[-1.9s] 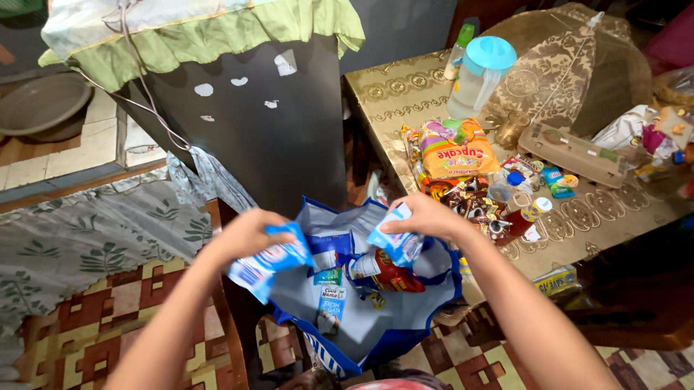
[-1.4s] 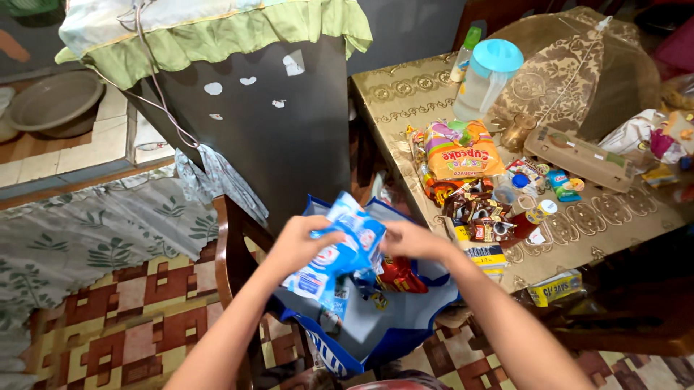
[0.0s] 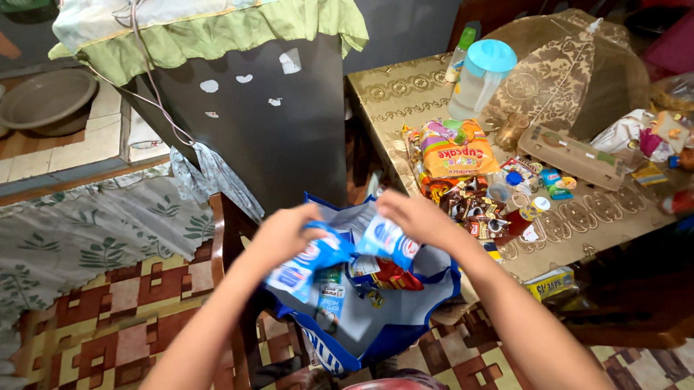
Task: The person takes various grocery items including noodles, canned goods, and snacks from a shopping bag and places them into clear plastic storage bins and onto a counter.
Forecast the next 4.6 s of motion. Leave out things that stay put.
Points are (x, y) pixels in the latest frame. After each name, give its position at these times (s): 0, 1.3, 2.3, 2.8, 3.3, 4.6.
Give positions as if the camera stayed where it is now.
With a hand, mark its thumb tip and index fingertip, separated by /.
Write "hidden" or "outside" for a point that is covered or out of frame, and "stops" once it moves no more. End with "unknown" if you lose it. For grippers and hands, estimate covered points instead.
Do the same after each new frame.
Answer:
blue powdered milk sachets: (336, 249) (362, 257) (368, 252) (373, 262) (371, 257) (312, 247)
left hand: (327, 234)/(321, 218) (365, 246)/(363, 234) (362, 241)/(368, 234) (366, 254)/(369, 245) (369, 256)/(370, 250) (322, 226)/(318, 217)
right hand: (378, 212)/(378, 204) (381, 237)/(377, 233) (379, 230)/(380, 225) (392, 266)/(387, 249) (393, 256)/(394, 247) (431, 196)/(442, 201)

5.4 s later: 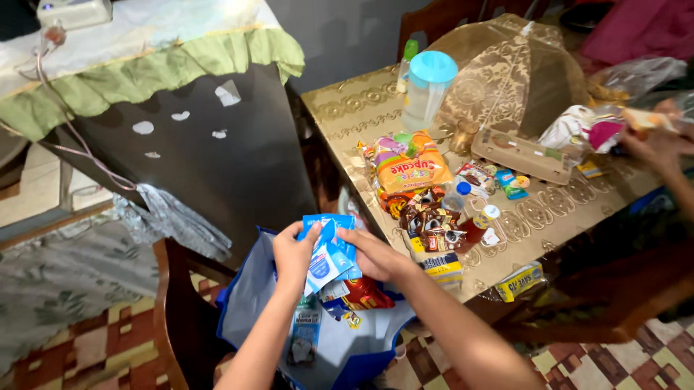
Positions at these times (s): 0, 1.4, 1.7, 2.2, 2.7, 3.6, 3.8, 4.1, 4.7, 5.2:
blue powdered milk sachets: (329, 252) outside outside hidden hidden hidden hidden hidden hidden hidden
left hand: (318, 224)/(318, 228) outside unknown
right hand: (341, 227)/(322, 232) outside unknown

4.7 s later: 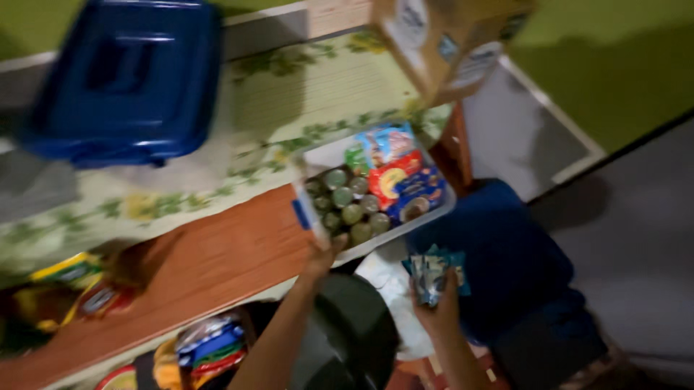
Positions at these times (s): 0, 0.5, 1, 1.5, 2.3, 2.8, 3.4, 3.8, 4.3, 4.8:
blue powdered milk sachets: (436, 275) (275, 246) (261, 253) (196, 297) (203, 278) (203, 279) (188, 280) (195, 287) (224, 276) (185, 268)
clear plastic storage bin: (141, 168) (159, 154) (165, 267) (215, 298) (231, 280) (240, 275) (223, 280) (183, 301) (198, 281) (198, 281)
blue plastic bin lid: (125, 81) (129, 78) (121, 245) (199, 293) (215, 274) (229, 267) (200, 261) (143, 258) (167, 268) (183, 264)
left hand: (317, 252)/(302, 253) (70, 126)/(87, 141) (154, 341)/(147, 321) (124, 307)/(119, 287) (132, 297)/(127, 298) (121, 285)/(132, 287) (131, 277)/(112, 280) (92, 252)/(57, 243) (98, 276)/(54, 274) (183, 279)/(183, 273)
right hand: (451, 272)/(435, 269) (290, 242)/(276, 240) (253, 268)/(269, 241) (180, 303)/(189, 289) (187, 274)/(197, 270) (187, 278)/(197, 274) (185, 282)/(191, 273) (195, 304)/(204, 277) (214, 277)/(226, 261) (271, 232)/(280, 222)

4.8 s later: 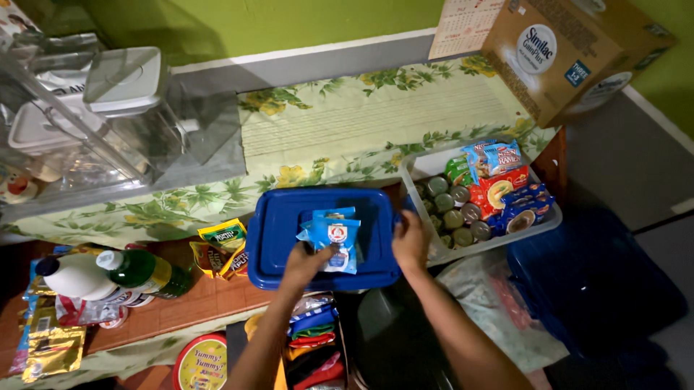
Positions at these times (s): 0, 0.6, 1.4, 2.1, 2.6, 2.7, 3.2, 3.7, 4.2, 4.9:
blue powdered milk sachets: (332, 239) (335, 238) (321, 245) (328, 250) (345, 241) (348, 238) (378, 232) (342, 247) (318, 248) (299, 268)
clear plastic storage bin: (329, 255) (329, 255) (329, 255) (329, 255) (329, 255) (329, 255) (329, 255) (329, 255) (329, 244) (341, 242)
blue plastic bin lid: (325, 237) (326, 238) (323, 241) (323, 241) (324, 241) (323, 235) (304, 154) (291, 124) stops
left hand: (334, 247)/(325, 244) (340, 247)/(333, 242) (304, 245)/(303, 246) (291, 233)/(301, 240) (265, 262)/(250, 276) (264, 251)/(249, 260) (244, 172)/(248, 176) (275, 199)/(260, 188) (286, 268)/(250, 236) (273, 273)/(265, 270)
right hand: (399, 220)/(404, 213) (409, 234)/(409, 234) (321, 260)/(328, 248) (317, 264)/(321, 239) (339, 249)/(341, 232) (346, 249)/(345, 233) (390, 253)/(377, 224) (342, 260)/(339, 248) (315, 259)/(317, 249) (308, 274)/(299, 244)

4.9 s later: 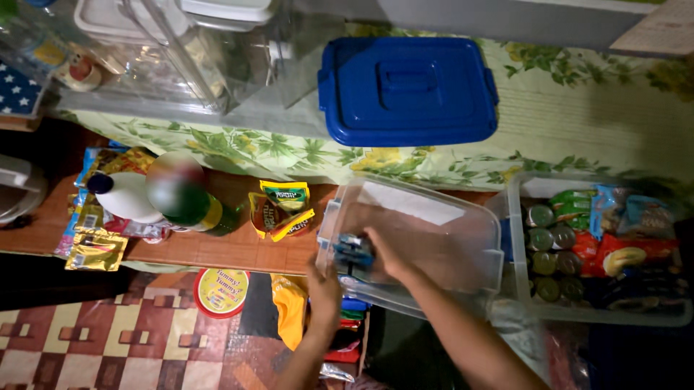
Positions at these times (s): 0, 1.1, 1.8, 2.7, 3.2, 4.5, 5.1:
left hand: (330, 259)/(320, 249) (329, 268)/(312, 258) (265, 287)/(260, 274) outside outside outside outside
right hand: (362, 266)/(360, 229) (357, 240)/(344, 255) (329, 263)/(324, 253) outside outside outside outside

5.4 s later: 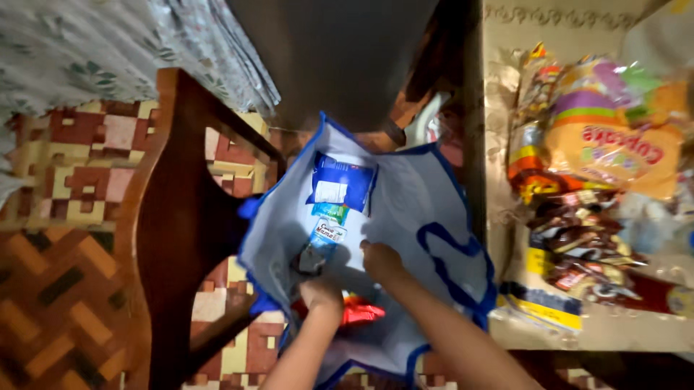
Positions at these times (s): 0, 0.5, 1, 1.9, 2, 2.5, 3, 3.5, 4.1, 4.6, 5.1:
red and blue cracker packet: (349, 312) (348, 315) (381, 283) (397, 269) (397, 269) (397, 269) (397, 269) (397, 269) (397, 269) hidden hidden
small yellow packet: (387, 271) (420, 282) (468, 298) hidden hidden hidden hidden hidden hidden hidden hidden
brown coffee sachets: (586, 244) (586, 244) (586, 244) (572, 252) (568, 257) (563, 257) (524, 253) (502, 273) outside outside outside
yellow-labelled bag of washed sugar: (541, 290) (541, 290) (541, 290) (541, 290) (541, 290) (541, 290) (532, 279) (546, 283) (318, 353) outside outside
left hand: (329, 285)/(330, 284) (322, 301)/(320, 307) (404, 248)/(403, 218) (590, 294)/(573, 196) (581, 305)/(575, 202) (558, 298)/(598, 238) (541, 269)/(527, 215) (523, 283)/(504, 239) outside outside outside
right hand: (368, 256)/(367, 253) (360, 254)/(360, 251) (459, 289)/(461, 266) (555, 279)/(548, 275) (550, 280)/(546, 272) (549, 279)/(536, 276) (548, 283)/(536, 301) (540, 290)/(525, 277) (344, 389)/(339, 315) outside outside

